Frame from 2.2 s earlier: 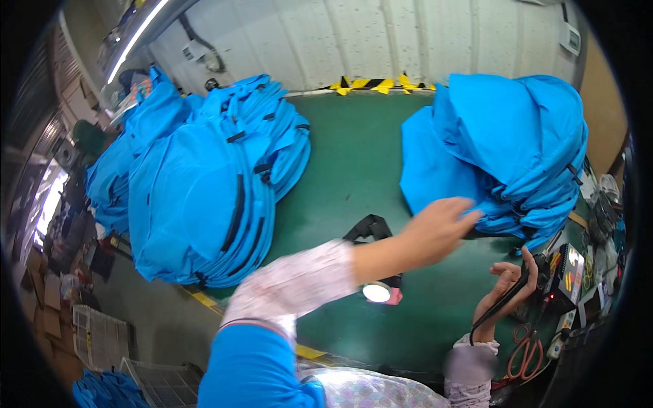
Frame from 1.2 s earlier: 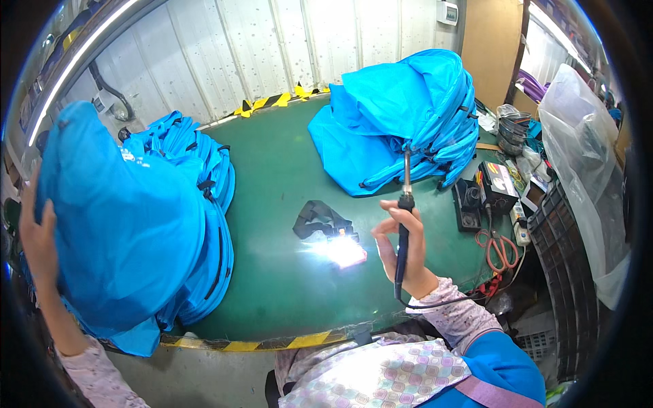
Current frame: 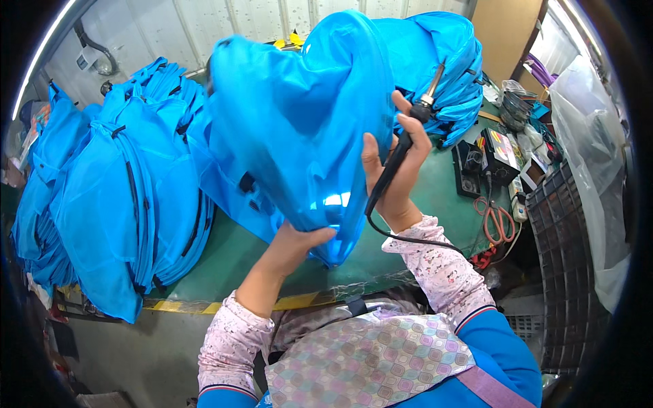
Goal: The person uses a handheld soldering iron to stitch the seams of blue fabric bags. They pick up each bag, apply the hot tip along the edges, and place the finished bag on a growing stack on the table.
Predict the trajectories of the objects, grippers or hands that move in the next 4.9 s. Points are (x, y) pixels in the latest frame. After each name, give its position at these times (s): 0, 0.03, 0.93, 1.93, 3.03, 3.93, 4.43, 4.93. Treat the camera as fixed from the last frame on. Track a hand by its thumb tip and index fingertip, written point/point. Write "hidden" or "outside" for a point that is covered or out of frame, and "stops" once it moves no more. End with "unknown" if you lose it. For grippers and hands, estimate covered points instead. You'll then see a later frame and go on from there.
black-handled soldering iron: (418, 116) (416, 116) (381, 248) (381, 242) (437, 127) (424, 105) (426, 157) (389, 266)
blue fabric bag with bear print: (291, 138) (300, 133) (326, 132) (332, 141) (332, 137) (318, 144) (338, 147) (369, 142)
left hand: (321, 219)/(319, 214) (328, 217)/(326, 214) (349, 216)/(339, 210) (337, 217)/(324, 204) (240, 106)/(221, 94) (315, 308)/(299, 261) (333, 229)/(333, 206) (348, 224)/(344, 219)
right hand: (367, 135)/(400, 116) (364, 137)/(396, 117) (368, 253)/(374, 239) (366, 249)/(378, 230) (412, 147)/(420, 123) (369, 137)/(405, 106) (372, 173)/(405, 155) (376, 275)/(382, 265)

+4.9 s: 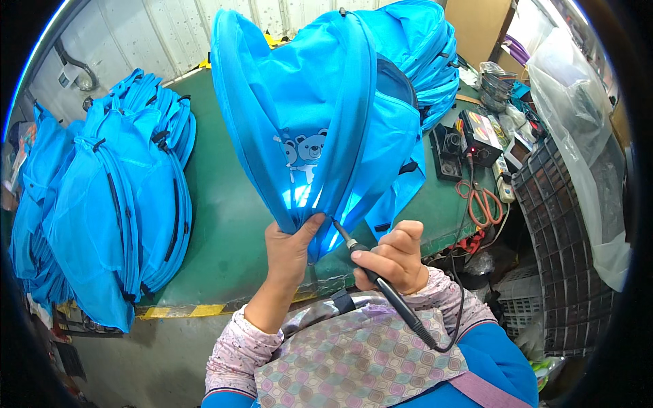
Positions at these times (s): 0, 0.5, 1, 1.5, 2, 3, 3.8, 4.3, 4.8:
black-handled soldering iron: (362, 255) (379, 222) (380, 175) (340, 246) (425, 171) (482, 138) (473, 141) (464, 136) (459, 136)
blue fabric bag with bear print: (321, 128) (320, 124) (341, 122) (336, 123) (324, 128) (376, 18) (404, 47) (392, 48) (402, 47)
left hand: (320, 216)/(317, 212) (314, 214)/(309, 207) (319, 222)/(314, 214) (310, 217)/(296, 216) (298, 213)/(287, 208) (407, 59)/(399, 31) (440, 93)/(432, 82) (415, 102)/(413, 90) (436, 101)/(432, 92)
right hand: (351, 265)/(353, 255) (355, 246)/(359, 229) (346, 195)/(357, 175) (328, 260)/(330, 241) (399, 186)/(413, 163) (446, 144)/(475, 133) (442, 150)/(468, 138) (443, 150)/(459, 136) (438, 148)/(452, 135)

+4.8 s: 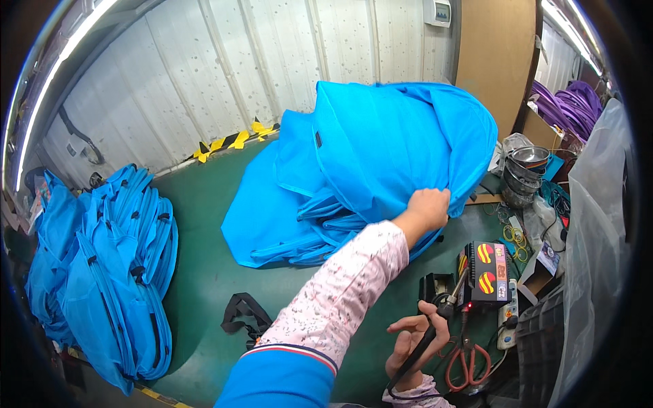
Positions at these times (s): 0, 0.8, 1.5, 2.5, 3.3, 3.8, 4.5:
black-handled soldering iron: (442, 314) (394, 333) (261, 395) (203, 359) (260, 378) outside (258, 370)
blue fabric bag with bear print: (398, 148) (365, 191) stops
blue fabric bag with bear print: (100, 311) (104, 316) (68, 299) (197, 319) (223, 303) (216, 293) (231, 293)
left hand: (443, 215)/(439, 201) (134, 346)/(112, 337) unknown
right hand: (405, 336)/(433, 311) (370, 336)/(385, 315) (248, 399)/(248, 392) (198, 367)/(185, 367) (237, 370)/(235, 380) outside (250, 374)/(233, 378)

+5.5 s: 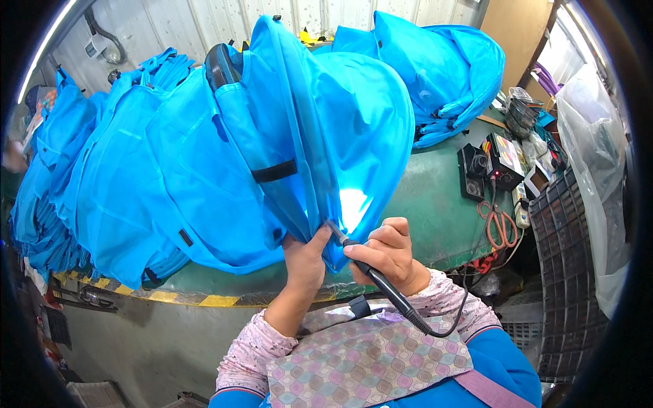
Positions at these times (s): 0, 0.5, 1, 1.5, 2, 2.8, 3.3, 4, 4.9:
black-handled soldering iron: (353, 251) (438, 147) (429, 155) (435, 138) (392, 158) (374, 257) (370, 260) (372, 246) (363, 256)
blue fabric bag with bear print: (301, 148) (292, 152) (287, 154) (288, 138) (304, 140) (320, 131) (326, 134) (325, 133) (352, 132)
left hand: (328, 227)/(317, 210) (321, 240)/(320, 232) (213, 97)/(200, 69) (148, 38)/(146, 26) (312, 226)/(310, 208) (332, 226)/(321, 208) (334, 225)/(332, 215) (333, 228)/(330, 216) (329, 231)/(323, 222)
right hand: (349, 259)/(347, 247) (407, 162)/(426, 143) (382, 178)/(408, 156) (363, 161)/(406, 145) (343, 184)/(369, 162) (363, 268)/(366, 255) (360, 275)/(364, 260) (361, 253)/(366, 240) (356, 276)/(357, 255)

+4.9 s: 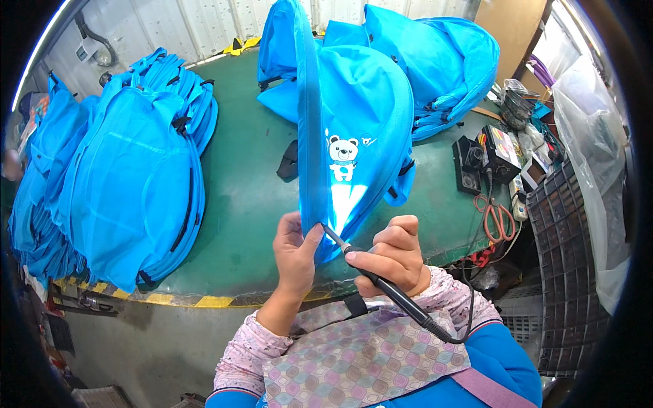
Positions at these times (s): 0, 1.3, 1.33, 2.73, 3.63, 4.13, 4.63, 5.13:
black-handled soldering iron: (355, 255) (423, 118) (436, 112) (402, 169) (388, 114) (410, 72) (410, 129) (377, 248)
blue fabric bag with bear print: (342, 128) (348, 75) (360, 62) (431, 51) stops
blue fabric bag with bear print: (135, 189) (135, 189) (135, 189) (112, 180) (180, 152) (240, 156) (283, 136) (283, 125)
left hand: (322, 229)/(315, 220) (343, 217)/(337, 181) (341, 201)/(340, 165) (160, 233)/(143, 231) (54, 134)/(74, 135) (291, 277)/(283, 271) (334, 224)/(327, 209) (337, 212)/(327, 191)
right hand: (349, 275)/(349, 254) (375, 147)/(423, 112) (379, 145)/(431, 110) (371, 194)/(385, 171) (311, 187)/(394, 105) (369, 103)/(398, 65) (375, 162)/(386, 138) (371, 259)/(372, 246)

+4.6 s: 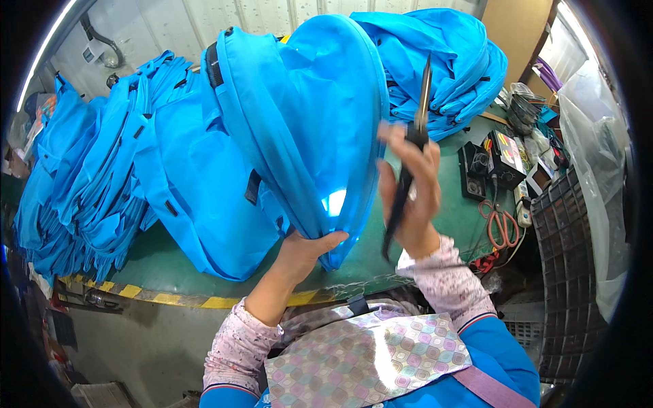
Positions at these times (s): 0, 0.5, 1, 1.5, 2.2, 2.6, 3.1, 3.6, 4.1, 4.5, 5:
black-handled soldering iron: (415, 140) (381, 254) (395, 235) (361, 180) (354, 256) (349, 244) (432, 130) (530, 140) (390, 114) (385, 222) (349, 258)
blue fabric bag with bear print: (291, 143) (303, 133) (301, 130) (297, 144) (286, 151) (287, 152) (290, 144) (265, 119) (261, 147) (273, 141) (282, 146)
left hand: (339, 229)/(333, 214) (343, 218)/(333, 196) (341, 218)/(329, 195) (329, 229)/(317, 211) (321, 227)/(304, 208) (322, 230)/(310, 212) (290, 245)/(268, 220) (140, 92)/(154, 46) (301, 272)/(290, 252) (308, 222)/(302, 196) (319, 224)/(305, 194)
right hand: (380, 171)/(391, 148) (374, 265)/(376, 253) (382, 251)/(389, 231) (327, 215)/(340, 190) (347, 270)/(347, 253) (342, 255)/(345, 235) (394, 149)/(418, 129) (440, 145)/(507, 134) (342, 144)/(370, 116) (361, 245)/(370, 232) (342, 267)/(340, 259)

